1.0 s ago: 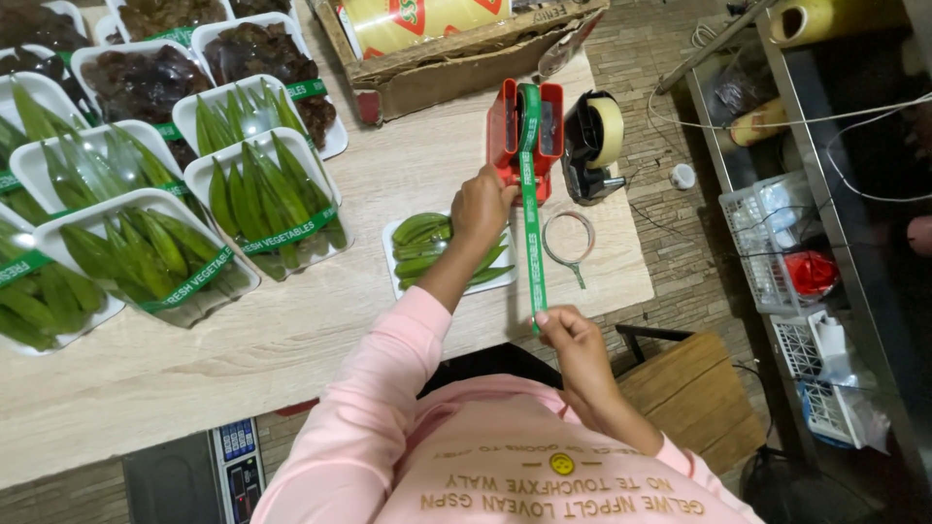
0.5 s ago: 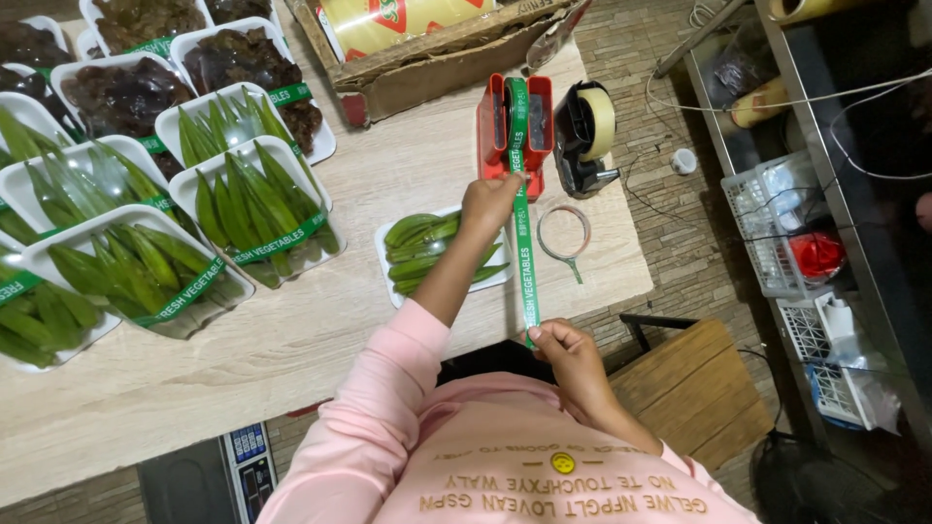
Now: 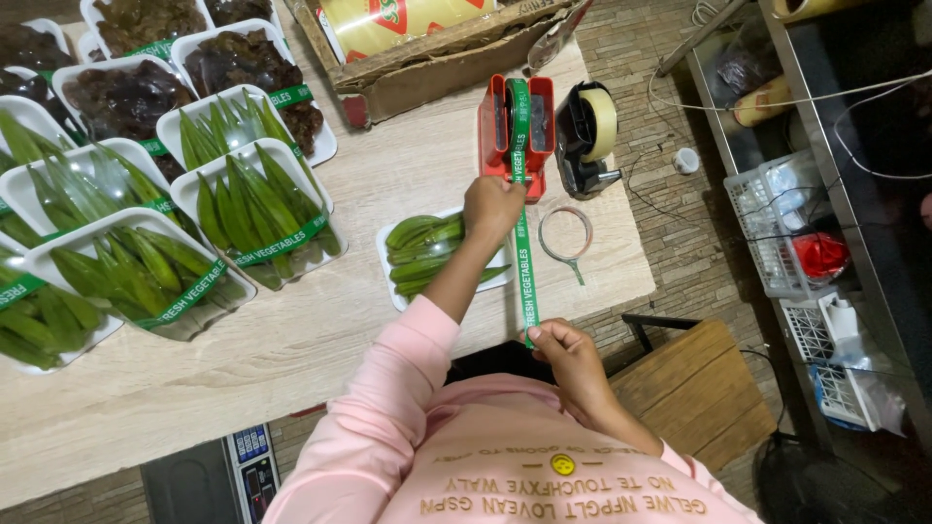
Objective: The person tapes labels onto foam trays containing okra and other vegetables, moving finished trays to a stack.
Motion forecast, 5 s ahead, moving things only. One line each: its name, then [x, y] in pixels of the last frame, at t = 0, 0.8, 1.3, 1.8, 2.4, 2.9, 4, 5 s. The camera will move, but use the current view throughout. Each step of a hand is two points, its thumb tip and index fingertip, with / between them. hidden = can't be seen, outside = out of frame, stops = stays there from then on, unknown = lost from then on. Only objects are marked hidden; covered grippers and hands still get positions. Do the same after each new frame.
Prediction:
white foam tray of okra: [443, 253] [443, 253] [443, 253] [443, 253] [446, 260] [447, 262] [427, 299] outside
strip of green label tape: [526, 266] [466, 266] [464, 268] [464, 272] [464, 275] [466, 281] [425, 303] [20, 400]
left hand: [517, 190]/[517, 197] [443, 199]/[444, 194] [438, 205]/[442, 204] [430, 212]/[423, 208] [456, 204]/[428, 218] [458, 210]/[437, 222] [422, 237]/[425, 255] outside
right hand: [528, 327]/[524, 340] [488, 324]/[485, 333] [484, 324]/[481, 334] [482, 329]/[480, 337] [485, 330]/[482, 337] [483, 340]/[481, 343] [470, 309]/[465, 288] [142, 378]/[123, 367]

